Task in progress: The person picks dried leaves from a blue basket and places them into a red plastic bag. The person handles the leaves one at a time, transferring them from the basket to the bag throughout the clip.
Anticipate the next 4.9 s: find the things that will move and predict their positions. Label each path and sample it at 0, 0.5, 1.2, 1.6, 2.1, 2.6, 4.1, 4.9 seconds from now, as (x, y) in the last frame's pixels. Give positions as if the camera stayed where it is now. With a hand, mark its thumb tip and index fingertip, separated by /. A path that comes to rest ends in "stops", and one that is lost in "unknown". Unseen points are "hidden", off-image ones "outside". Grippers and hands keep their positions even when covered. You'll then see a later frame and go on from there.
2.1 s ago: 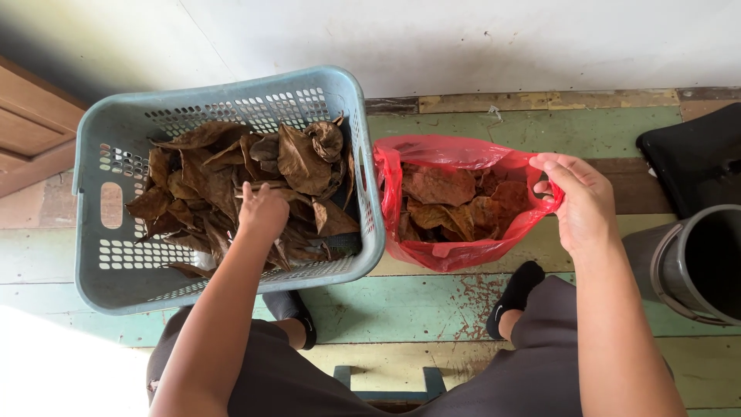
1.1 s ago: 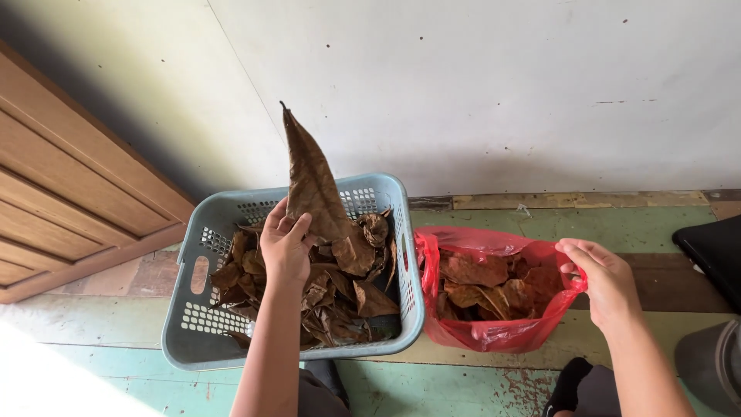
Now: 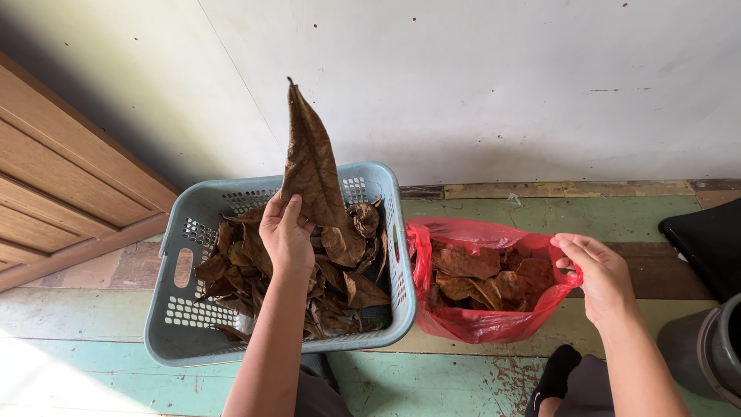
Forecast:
long pointed dried leaf: (310, 164) (305, 166) (292, 182) (293, 181) (295, 179) (296, 177) (314, 186) (323, 196)
left hand: (295, 198)/(292, 190) (314, 200)/(294, 185) (312, 200)/(302, 195) (305, 198)/(300, 198) (303, 199)/(302, 194) (284, 194)/(297, 193) (293, 195)/(295, 193) (304, 194)/(300, 188)

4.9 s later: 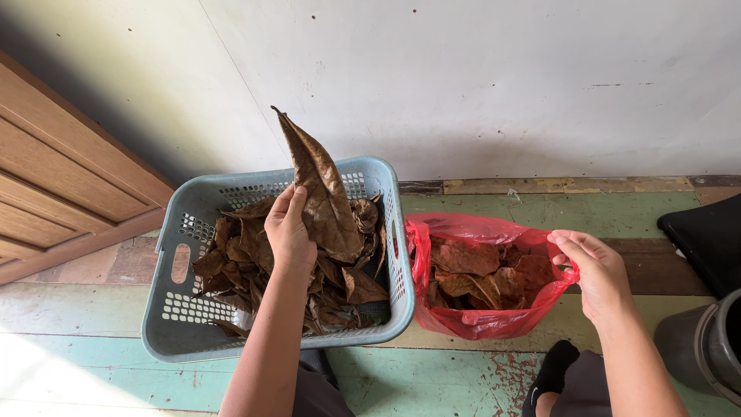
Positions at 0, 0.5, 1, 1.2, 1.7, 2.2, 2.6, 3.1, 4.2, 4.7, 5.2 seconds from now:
long pointed dried leaf: (321, 191) (322, 195) (322, 185) (316, 188) (319, 189) (329, 197) (332, 200) (336, 207) (343, 222) (349, 219) (338, 235)
left hand: (302, 189)/(298, 184) (299, 191)/(297, 191) (311, 194)/(301, 199) (316, 197)/(294, 199) (303, 190)/(300, 212) (311, 194)/(302, 181) (309, 190)/(306, 215) (318, 192)/(321, 199) (322, 196)/(323, 200) (325, 202)/(300, 186) (315, 196)/(320, 205)

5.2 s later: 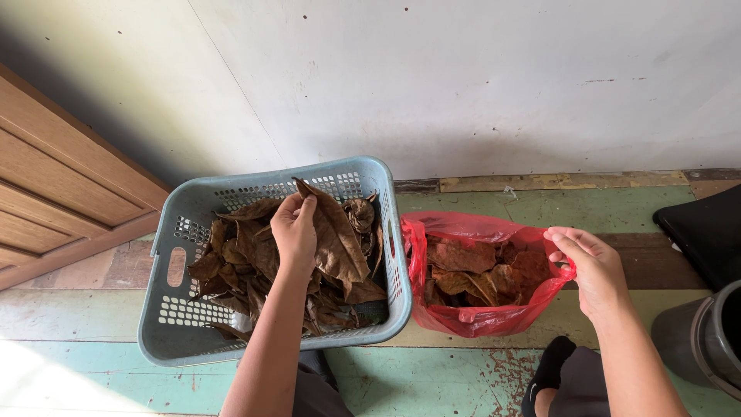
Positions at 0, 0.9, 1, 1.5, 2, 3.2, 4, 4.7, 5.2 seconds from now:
long pointed dried leaf: (333, 235) (358, 189) (361, 187) (369, 189) (386, 194) (408, 205) (417, 210) (418, 213) (425, 218)
left hand: (310, 196)/(314, 205) (304, 194)/(301, 187) (303, 190)/(304, 185) (303, 192)/(313, 188) (322, 195)/(331, 192) (342, 206)/(350, 200) (351, 207)/(361, 200) (354, 210)/(365, 201) (362, 213)/(372, 204)

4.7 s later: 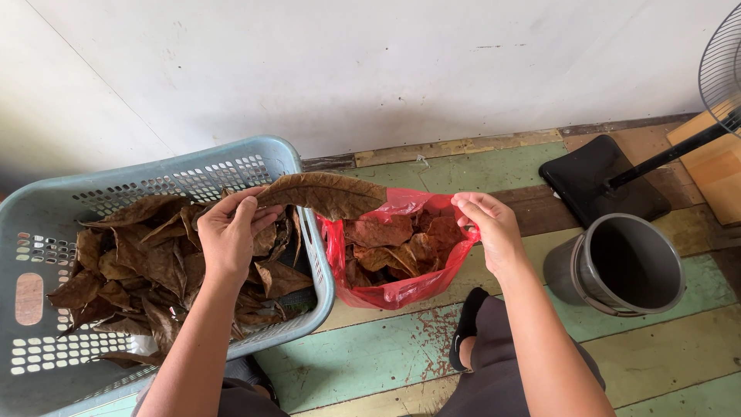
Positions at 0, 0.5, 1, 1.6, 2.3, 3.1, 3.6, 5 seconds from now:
long pointed dried leaf: (325, 195) (333, 200) (353, 209) (364, 218) (378, 234) (361, 256) (368, 261) (405, 246)
left hand: (251, 201)/(263, 189) (261, 202)/(272, 191) (288, 208)/(298, 199) (301, 214)/(311, 205) (320, 229)/(329, 217) (318, 262)/(332, 254) (354, 292)/(342, 281) (365, 257)/(371, 254)

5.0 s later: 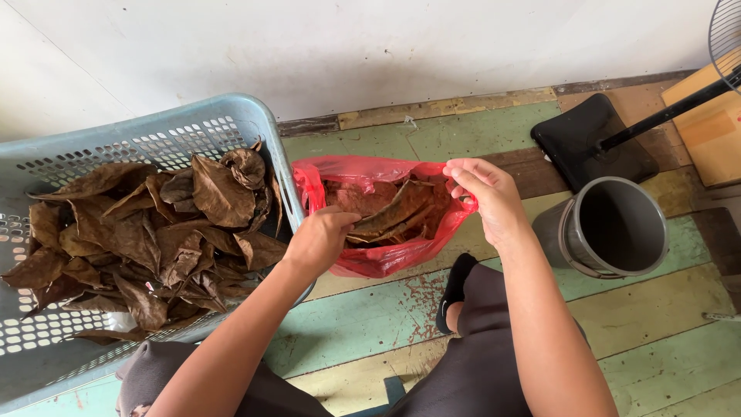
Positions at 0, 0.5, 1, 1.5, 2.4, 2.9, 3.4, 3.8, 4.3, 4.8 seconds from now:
long pointed dried leaf: (391, 214) (401, 219) (381, 232) (375, 232) (374, 240) hidden hidden hidden hidden hidden
red plastic bag: (382, 215) (379, 213) (375, 214) (376, 213) (375, 215) (386, 216) (387, 219) (387, 202) (397, 207) (391, 211)
left hand: (349, 226)/(356, 223) (369, 238)/(374, 240) (385, 261)/(391, 267) (383, 269)/(386, 271) (365, 269)/(381, 251) (352, 251)/(354, 236) (306, 210)/(306, 185) (302, 190)/(275, 144) (323, 201)/(291, 135) (300, 215)/(302, 176)
right hand: (453, 171)/(450, 163) (448, 169)/(444, 161) (442, 171)/(439, 163) (438, 173)/(436, 164) (434, 186)/(432, 172) (473, 179)/(467, 164) (477, 192)/(477, 199) (497, 150)/(496, 127) (495, 155)/(492, 139) (480, 167)/(478, 149)

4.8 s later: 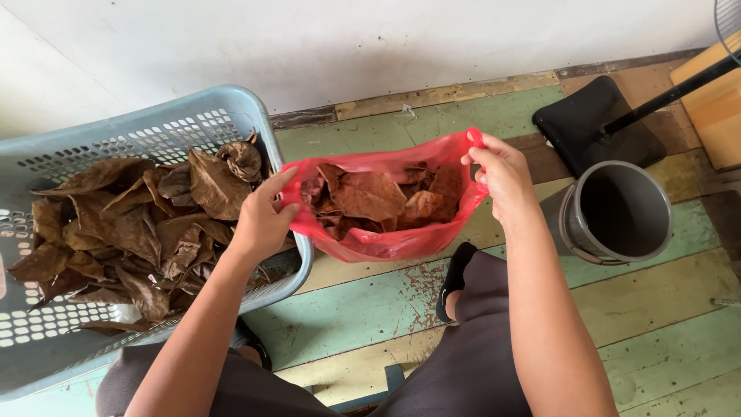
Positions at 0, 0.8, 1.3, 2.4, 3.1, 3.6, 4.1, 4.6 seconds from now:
broad oval dried leaf: (217, 185) (217, 185) (217, 185) (217, 185) (217, 185) (217, 185) (214, 178) (195, 177)
left hand: (294, 205)/(296, 166) (276, 215)/(274, 170) (235, 209)/(237, 184) (178, 258)/(178, 237) (208, 218)/(191, 213) (220, 218)/(205, 219) (217, 202)/(204, 203) (189, 201)/(189, 194)
right hand: (473, 152)/(471, 134) (459, 156)/(467, 125) (459, 154)/(471, 127) (448, 157)/(451, 147) (447, 154)/(450, 144) (448, 149)/(446, 130) (449, 149)/(448, 124) (453, 150)/(454, 130)

